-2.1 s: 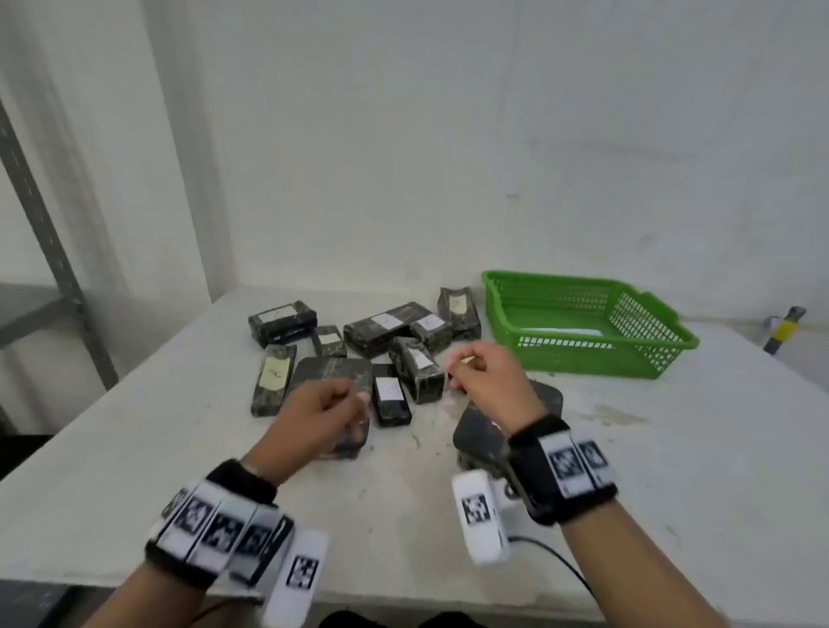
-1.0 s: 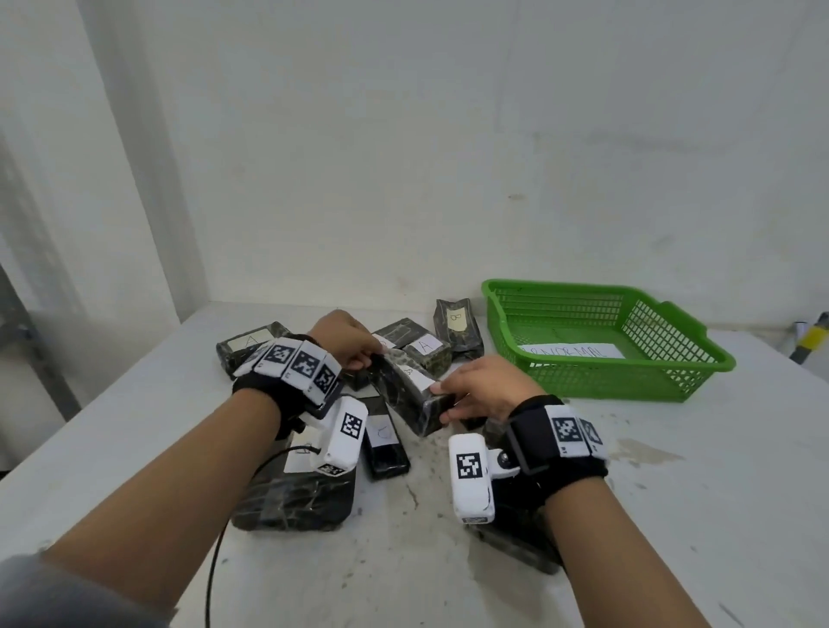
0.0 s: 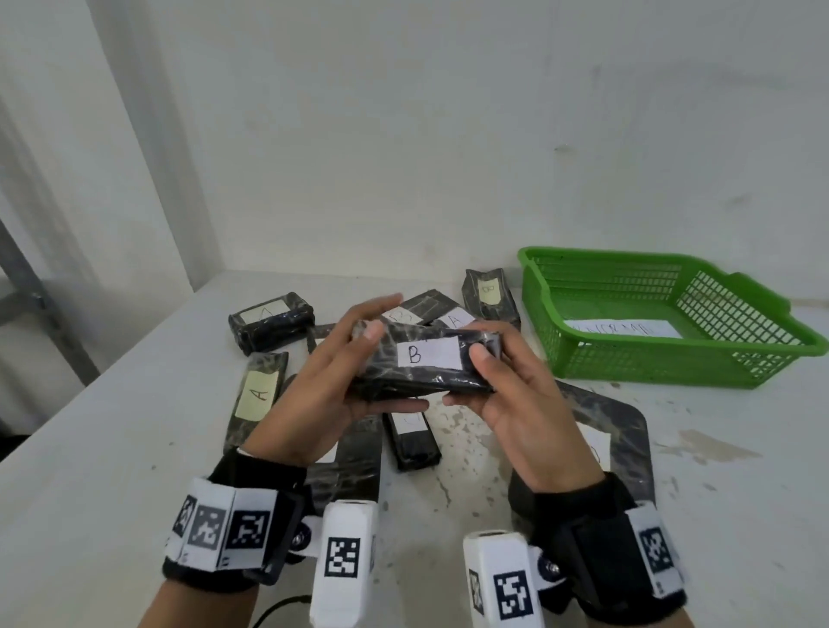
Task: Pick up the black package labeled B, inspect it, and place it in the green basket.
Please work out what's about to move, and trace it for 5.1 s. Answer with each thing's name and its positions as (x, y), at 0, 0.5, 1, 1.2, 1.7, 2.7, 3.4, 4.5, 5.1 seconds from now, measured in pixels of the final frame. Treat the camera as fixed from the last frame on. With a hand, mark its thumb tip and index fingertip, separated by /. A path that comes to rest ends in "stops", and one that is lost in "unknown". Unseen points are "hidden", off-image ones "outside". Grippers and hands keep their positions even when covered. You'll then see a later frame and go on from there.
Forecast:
black package with white B label: (426, 360) (429, 387) (421, 386) (428, 386) (420, 382) (415, 383) (419, 384) (424, 382) (429, 386)
left hand: (386, 319)/(403, 309) (396, 357)/(407, 360) (402, 389)/(398, 364) (406, 405)/(406, 359) (403, 410)/(405, 358) (383, 358)/(390, 350) (400, 397)/(381, 372) (381, 350)/(391, 370) (407, 367)/(406, 362)
right hand: (474, 345)/(462, 334) (484, 350)/(461, 371) (443, 364)/(455, 384) (454, 376)/(467, 384) (436, 395)/(455, 376) (467, 362)/(453, 370) (487, 344)/(455, 330) (471, 361)/(460, 375) (464, 367)/(473, 386)

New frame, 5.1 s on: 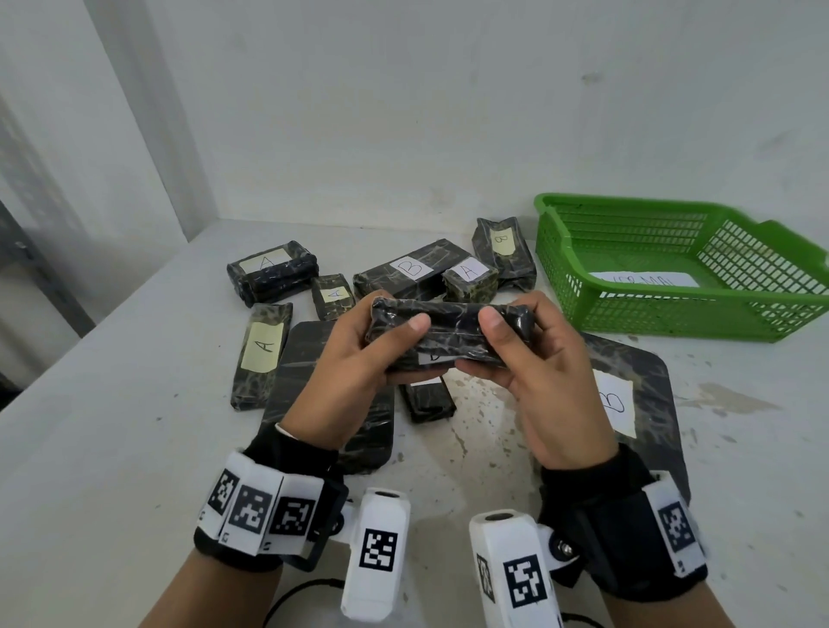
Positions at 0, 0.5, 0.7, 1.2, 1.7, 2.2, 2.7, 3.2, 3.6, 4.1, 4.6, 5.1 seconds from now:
black package with white B label: (451, 334) (455, 329) (446, 324) (454, 323) (458, 329) (462, 325) (448, 309) (440, 321) (449, 332) (457, 336) (450, 328) (446, 322)
left hand: (427, 313)/(425, 309) (433, 322)/(429, 300) (430, 317)/(422, 293) (417, 297)/(425, 292) (423, 317)/(426, 313) (413, 313)/(429, 297) (393, 308)/(397, 267) (386, 300)/(410, 292) (412, 301)/(422, 308) (421, 321)/(425, 302) (418, 328)/(417, 301) (418, 338)/(415, 297)
right hand: (491, 313)/(498, 335) (488, 321)/(495, 315) (486, 321)/(485, 302) (512, 303)/(495, 303) (509, 305)/(503, 320) (507, 293)/(510, 319) (525, 286)/(517, 249) (502, 297)/(481, 305) (501, 306)/(488, 331) (488, 317)/(499, 336) (480, 325)/(482, 313) (476, 332)/(479, 303)

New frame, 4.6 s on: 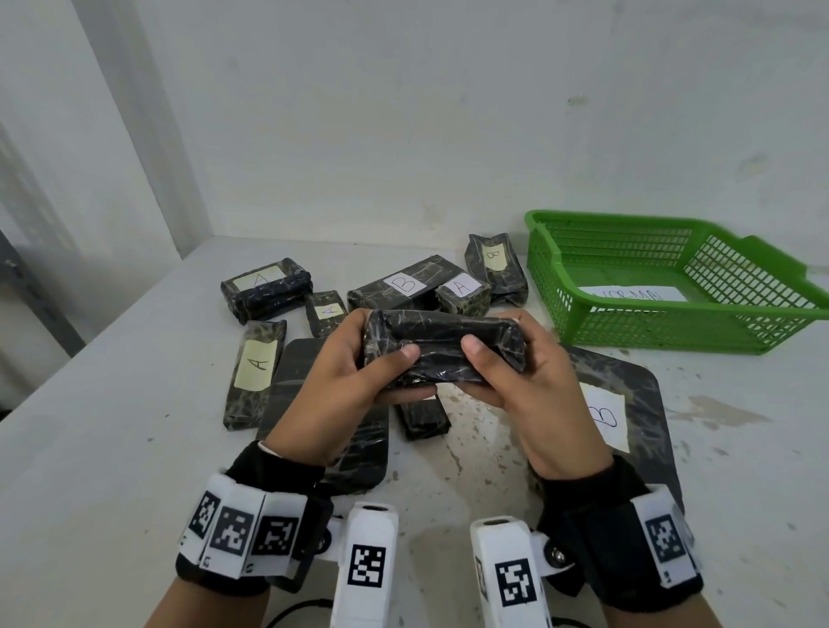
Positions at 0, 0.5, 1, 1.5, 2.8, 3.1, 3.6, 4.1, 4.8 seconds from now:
black package with white B label: (443, 346) (439, 340) (444, 346) (440, 348) (435, 336) (440, 338) (443, 348) (441, 354) (434, 363)
left hand: (412, 346)/(411, 318) (412, 356)/(409, 315) (390, 329)/(406, 322) (387, 321)/(407, 327) (417, 336)/(406, 309) (389, 307)/(401, 295) (394, 321)/(420, 334) (401, 321)/(414, 342) (404, 328)/(403, 348)
right hand: (472, 342)/(475, 330) (469, 350)/(472, 320) (484, 316)/(471, 316) (490, 313)/(473, 329) (500, 317)/(470, 310) (496, 326)/(487, 293) (501, 320)/(476, 315) (486, 327)/(484, 352) (462, 339)/(478, 367)

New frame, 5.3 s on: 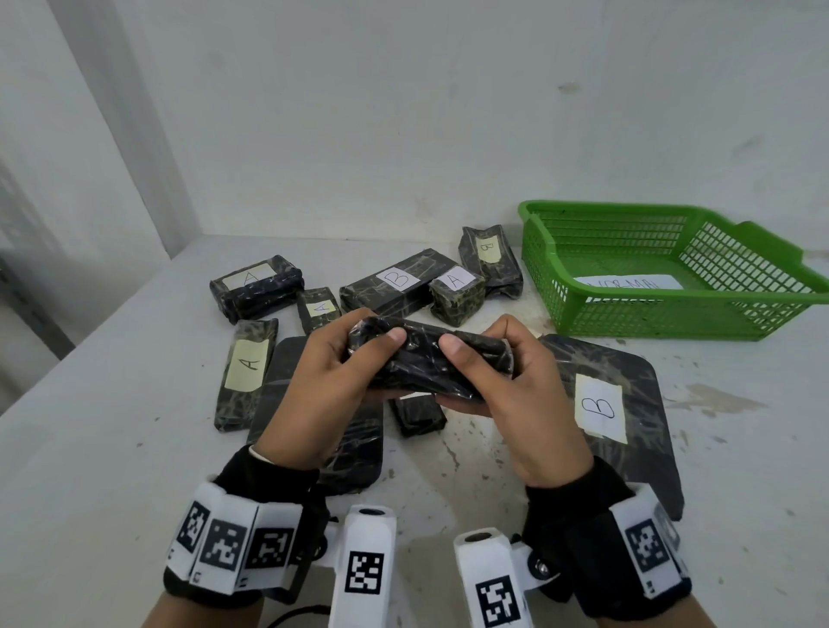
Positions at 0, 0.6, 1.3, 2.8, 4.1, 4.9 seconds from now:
black package with white B label: (431, 359) (421, 341) (420, 338) (421, 340) (447, 343) (451, 363)
left hand: (399, 330)/(409, 337) (395, 325)/(399, 309) (394, 310)/(394, 308) (390, 307)/(367, 299) (426, 349)/(437, 313) (447, 367)/(449, 334)
right hand: (447, 341)/(477, 359) (452, 340)/(457, 329) (472, 330)/(464, 324) (448, 332)/(460, 329) (466, 337)/(454, 318) (466, 326)/(465, 352)

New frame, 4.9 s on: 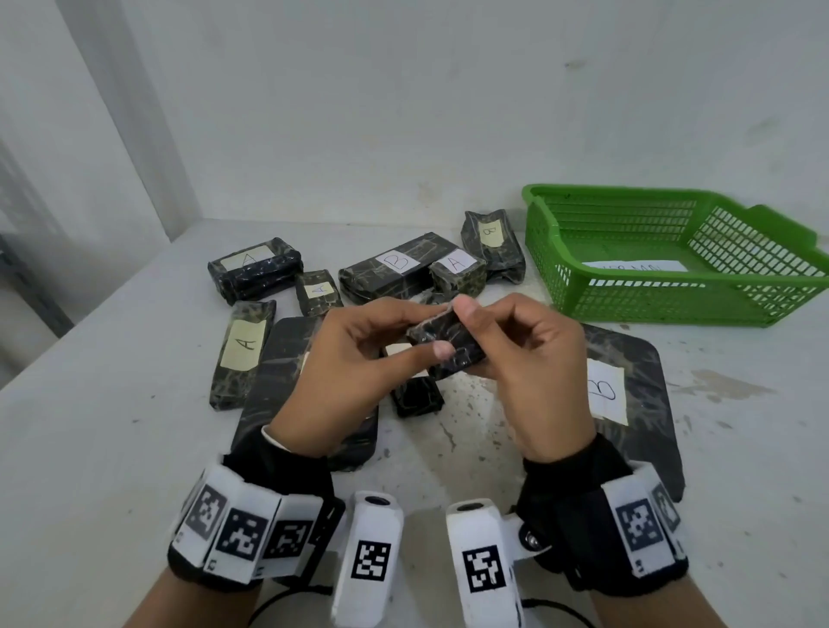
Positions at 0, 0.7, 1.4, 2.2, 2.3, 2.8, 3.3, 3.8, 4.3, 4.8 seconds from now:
black package with white B label: (447, 341) (435, 327) (442, 319) (401, 275) (398, 279) (447, 301) (431, 309) (435, 327) (441, 331) (448, 333)
left hand: (442, 344)/(445, 312) (428, 319)/(435, 302) (431, 342)/(436, 290) (398, 312)/(395, 260) (406, 327)/(392, 268) (409, 300)/(427, 283) (418, 318)/(409, 287) (414, 319)/(425, 308) (428, 325)/(435, 313) (424, 323)/(436, 316)
right hand: (462, 303)/(461, 330) (441, 313)/(447, 318) (456, 309)/(458, 308) (434, 334)/(431, 294) (442, 313)/(454, 259) (436, 324)/(471, 261) (455, 296)/(445, 291) (452, 304)/(456, 335) (458, 295)/(477, 343) (444, 311)/(494, 347)

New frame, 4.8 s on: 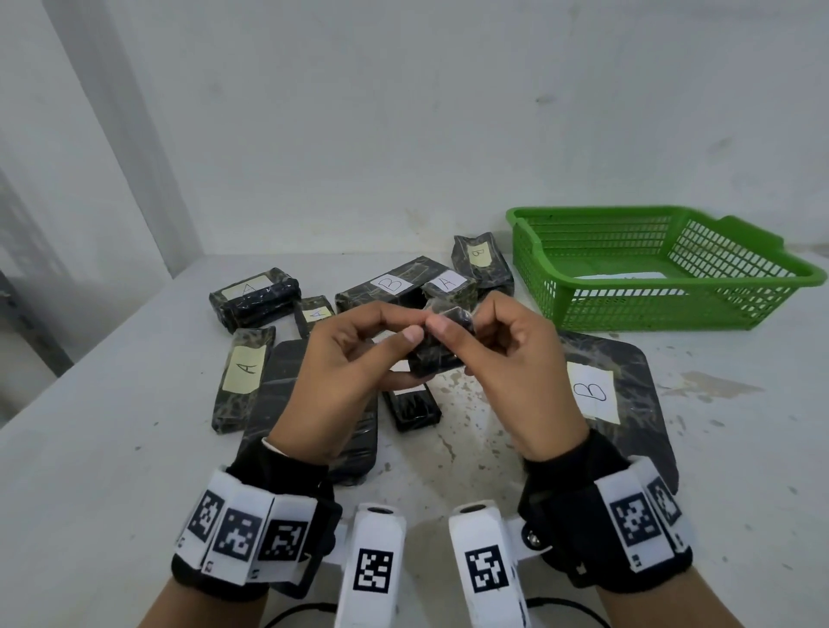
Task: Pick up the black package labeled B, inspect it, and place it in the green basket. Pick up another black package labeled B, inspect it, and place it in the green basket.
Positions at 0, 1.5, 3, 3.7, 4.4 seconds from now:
black package with white B label: (439, 339) (450, 295) (561, 244) (554, 252) (566, 232)
left hand: (415, 330)/(427, 324) (389, 290)/(410, 290) (553, 273)/(552, 267) (551, 270)/(555, 260) (472, 240)/(461, 244)
right hand: (434, 318)/(483, 350) (512, 290)/(511, 269) (583, 222)/(585, 236) (578, 237)/(591, 243) (560, 201)/(560, 201)

